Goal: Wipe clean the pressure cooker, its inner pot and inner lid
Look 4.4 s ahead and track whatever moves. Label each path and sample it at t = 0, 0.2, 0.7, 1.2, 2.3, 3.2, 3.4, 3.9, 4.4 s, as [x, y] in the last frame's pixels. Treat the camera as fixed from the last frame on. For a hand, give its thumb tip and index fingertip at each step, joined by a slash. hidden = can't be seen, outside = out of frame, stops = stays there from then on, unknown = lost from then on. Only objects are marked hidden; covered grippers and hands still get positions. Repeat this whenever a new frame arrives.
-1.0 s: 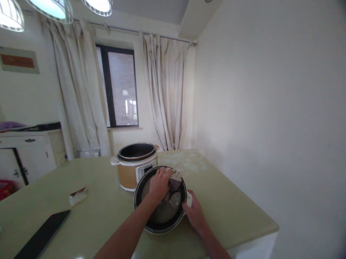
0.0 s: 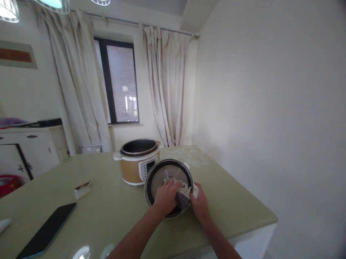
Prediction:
gray cleaning cloth: [182, 195] [183, 183] [164, 191] [183, 186] [164, 193] [161, 193] [163, 192] [161, 178] [175, 187]
left hand: [173, 198]/[180, 185] [174, 182]/[180, 173] [156, 196]/[160, 183] [176, 185]/[180, 177] [169, 204]/[164, 179] [154, 190]/[154, 183] stops
right hand: [191, 192]/[191, 184] [189, 193]/[190, 184] [189, 191]/[189, 184] [190, 193]/[190, 183] [163, 207]/[164, 183] [160, 213]/[154, 189] [162, 207]/[161, 189] [157, 181]/[160, 169] [172, 188]/[171, 176]

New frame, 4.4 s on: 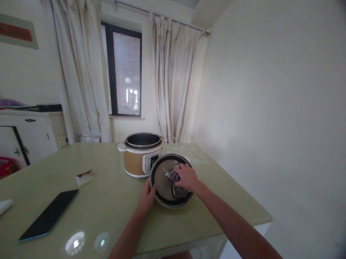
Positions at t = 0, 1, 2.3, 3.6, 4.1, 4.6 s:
gray cleaning cloth: [177, 182] [159, 171] [161, 188] [171, 186] [164, 204] [158, 189]
right hand: [174, 183]/[174, 171] [157, 172]/[157, 162] [154, 184]/[153, 176] [174, 200]/[165, 175] [162, 214]/[157, 194] [158, 197]/[153, 182]

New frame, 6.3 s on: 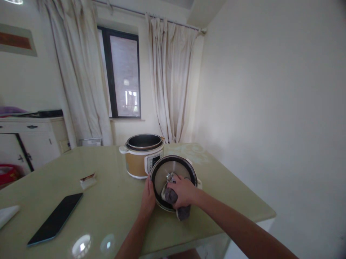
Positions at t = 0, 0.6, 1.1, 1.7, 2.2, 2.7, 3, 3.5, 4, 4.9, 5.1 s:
gray cleaning cloth: [174, 196] [157, 189] [175, 181] [157, 188] [176, 189] [157, 174] [164, 196] [159, 186] [167, 199] [164, 179] [164, 185]
right hand: [175, 211]/[168, 189] [157, 193]/[154, 179] [179, 186]/[172, 173] [153, 195]/[152, 184] [180, 195]/[174, 186] [155, 175]/[156, 162] [160, 203]/[159, 193] [155, 189]/[155, 177] [169, 218]/[161, 190] [160, 184]/[166, 170] [159, 193]/[165, 177]

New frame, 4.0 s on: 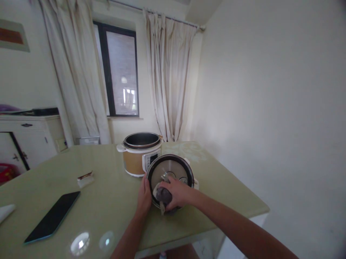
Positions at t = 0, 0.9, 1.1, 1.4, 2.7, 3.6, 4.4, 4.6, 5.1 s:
gray cleaning cloth: [164, 196] [162, 177] [162, 183] [155, 172] [160, 193] hidden [159, 166] [150, 181] [172, 166]
right hand: [166, 214]/[159, 187] [158, 181]/[163, 167] [156, 190]/[163, 174] [156, 180]/[152, 167] [158, 201]/[157, 189] unknown

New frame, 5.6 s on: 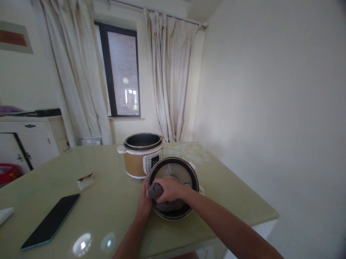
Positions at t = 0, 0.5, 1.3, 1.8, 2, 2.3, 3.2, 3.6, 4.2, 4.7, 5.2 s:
gray cleaning cloth: [159, 194] [177, 172] [164, 198] [154, 196] [174, 203] [182, 176] [173, 207] [159, 180] [181, 193] [161, 172] [163, 197]
right hand: [157, 203]/[153, 189] [180, 173]/[175, 167] [164, 209]/[161, 198] [152, 207]/[153, 191] [175, 213]/[171, 200] [183, 178]/[178, 171] [172, 221]/[166, 205] [156, 186]/[152, 179] [182, 201]/[177, 187] [164, 175]/[159, 167] [166, 204]/[161, 198]

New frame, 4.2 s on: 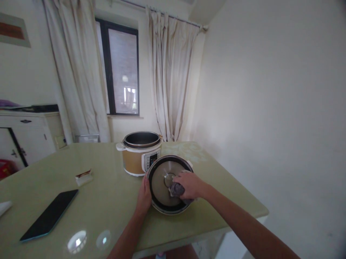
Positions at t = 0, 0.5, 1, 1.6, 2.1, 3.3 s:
round pressure cooker lid: [171, 184] [170, 185] [169, 180] [168, 180] [167, 179] [176, 180]
gray cleaning cloth: [178, 190] [159, 169] [161, 193] [166, 181] [177, 191] [160, 176]
left hand: [147, 177]/[150, 171] [145, 178]/[148, 171] [145, 177]/[147, 171] [145, 179]/[145, 170] [163, 196]/[170, 179] [160, 172]/[157, 161]
right hand: [179, 197]/[174, 184] [162, 172]/[157, 165] [164, 200]/[158, 194] [165, 178]/[171, 155] [186, 177]/[187, 172] [197, 176]/[197, 172]

